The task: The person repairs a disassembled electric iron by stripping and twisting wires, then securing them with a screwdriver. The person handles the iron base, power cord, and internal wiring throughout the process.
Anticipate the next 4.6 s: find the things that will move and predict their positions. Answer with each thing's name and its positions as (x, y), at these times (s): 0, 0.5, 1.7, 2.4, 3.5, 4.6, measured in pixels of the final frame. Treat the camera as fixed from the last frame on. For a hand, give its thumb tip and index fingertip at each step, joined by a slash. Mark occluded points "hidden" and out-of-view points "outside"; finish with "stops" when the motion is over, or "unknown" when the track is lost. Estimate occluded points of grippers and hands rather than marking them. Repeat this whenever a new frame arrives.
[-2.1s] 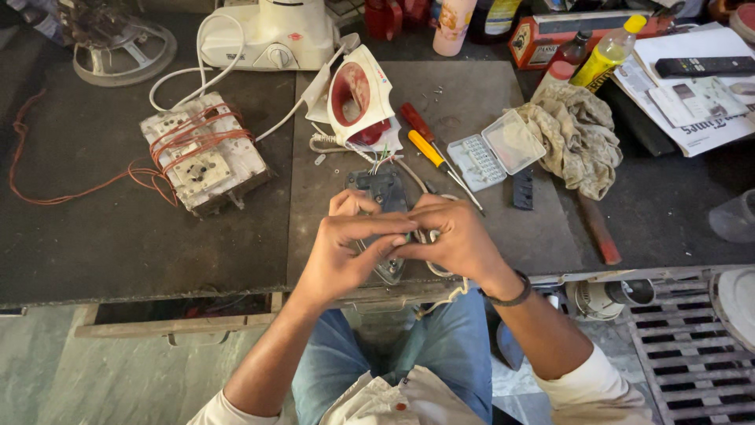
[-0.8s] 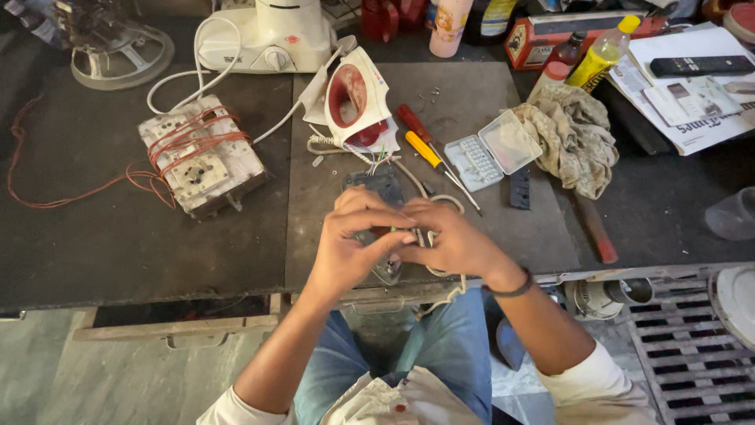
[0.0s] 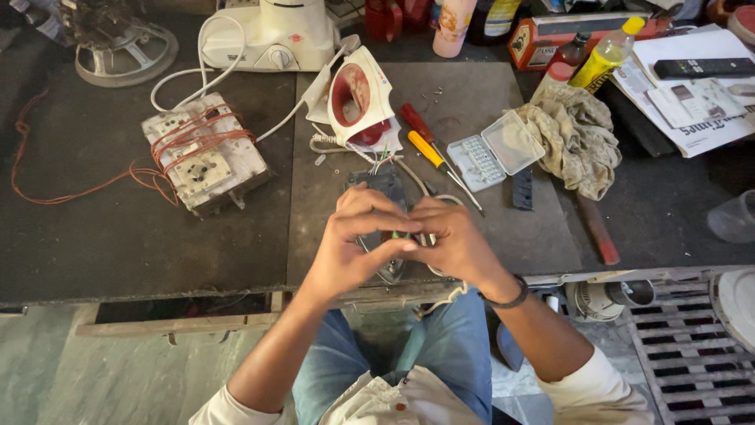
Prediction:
left hand: (412, 251)/(414, 228) (407, 245)/(409, 223) (408, 237)/(406, 215) (412, 240)/(404, 214) (407, 240)/(412, 222) (401, 241)/(401, 226)
right hand: (395, 256)/(398, 232) (396, 256)/(386, 235) (398, 250)/(394, 238) (406, 246)/(391, 234) (403, 251)/(377, 223) (401, 252)/(379, 220)

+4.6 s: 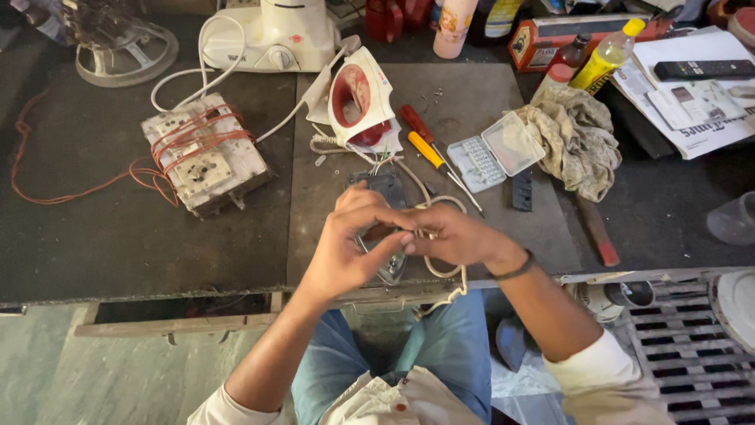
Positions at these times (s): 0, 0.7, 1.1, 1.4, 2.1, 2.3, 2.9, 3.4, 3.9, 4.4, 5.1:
left hand: (404, 242)/(404, 227) (413, 238)/(409, 222) (409, 237)/(408, 219) (405, 236)/(398, 222) (414, 241)/(400, 217) (412, 241)/(404, 222) (415, 242)/(417, 215) (414, 245)/(404, 234) (421, 246)/(391, 236) (420, 250)/(397, 238) (406, 245)/(394, 233)
right hand: (404, 253)/(381, 221) (398, 249)/(389, 226) (399, 246)/(393, 223) (401, 241)/(384, 220) (409, 246)/(397, 232) (403, 248)/(394, 228) (400, 247)/(401, 222) (417, 248)/(401, 237) (415, 249)/(391, 236) (412, 258)/(402, 248) (397, 250)/(399, 243)

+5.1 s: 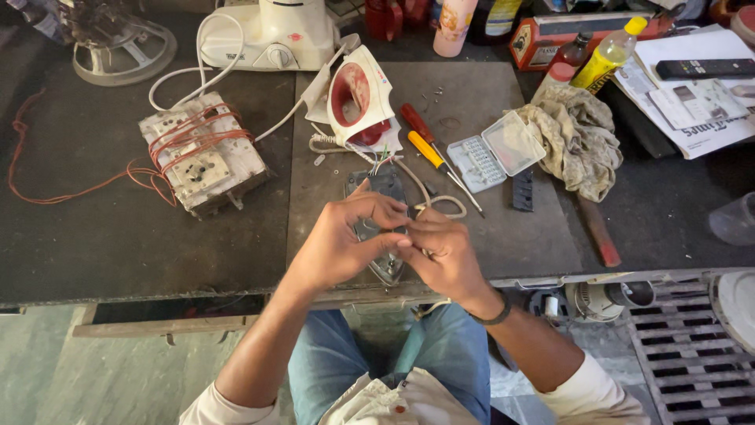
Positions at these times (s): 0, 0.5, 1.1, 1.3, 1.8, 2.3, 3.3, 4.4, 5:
green screwdriver with black cap: (400, 231) (397, 241) (389, 140) (368, 133) (405, 110) (395, 176) (385, 138) (377, 152) (386, 135)
thin iron wires with white sleeves: (379, 163) (379, 163) (379, 163) (379, 163) (379, 163) (371, 169) (368, 148) (373, 154) (367, 148)
left hand: (403, 245)/(391, 232) (382, 210)/(387, 204) (389, 180)/(392, 163) (372, 161)/(384, 155) (354, 156)/(352, 158) (364, 177)/(365, 177) (372, 159)/(365, 149) (371, 165)/(363, 162) (371, 160)/(364, 155)
right hand: (394, 249)/(396, 242) (398, 248)/(389, 237) (389, 138)/(379, 136) (382, 146)/(373, 128) (404, 122)/(395, 126) (399, 180)/(390, 167) (383, 153)/(380, 155) (382, 167)/(373, 161) (381, 153)/(377, 153)

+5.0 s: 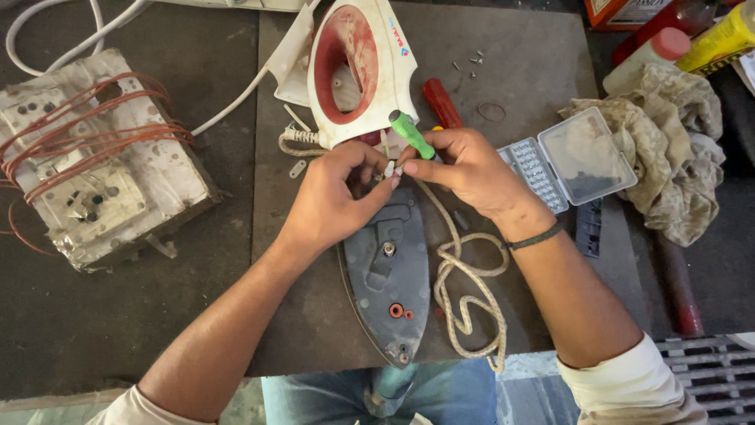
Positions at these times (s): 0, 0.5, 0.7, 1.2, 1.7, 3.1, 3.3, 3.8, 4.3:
green screwdriver with black cap: (415, 138) (420, 146) (410, 170) (404, 175) (409, 152) (412, 175) (423, 152) (414, 145) (420, 137)
thin iron wires with white sleeves: (392, 170) (392, 168) (389, 168) (387, 167) (393, 171) (391, 188) (398, 176) stops
left hand: (394, 183)/(383, 174) (386, 182)/(382, 175) (381, 181)/(385, 173) (382, 183)/(383, 171) (393, 186)/(386, 176) (378, 171)/(382, 150) (388, 178)/(389, 165) (395, 182)/(395, 165) (391, 176)/(390, 164)
right hand: (407, 168)/(400, 162) (407, 181)/(407, 166) (411, 180)/(404, 158) (414, 177)/(402, 159) (399, 174)/(396, 161) (407, 199)/(400, 185) (412, 175)/(412, 169) (405, 169)/(403, 162) (408, 165)/(406, 161)

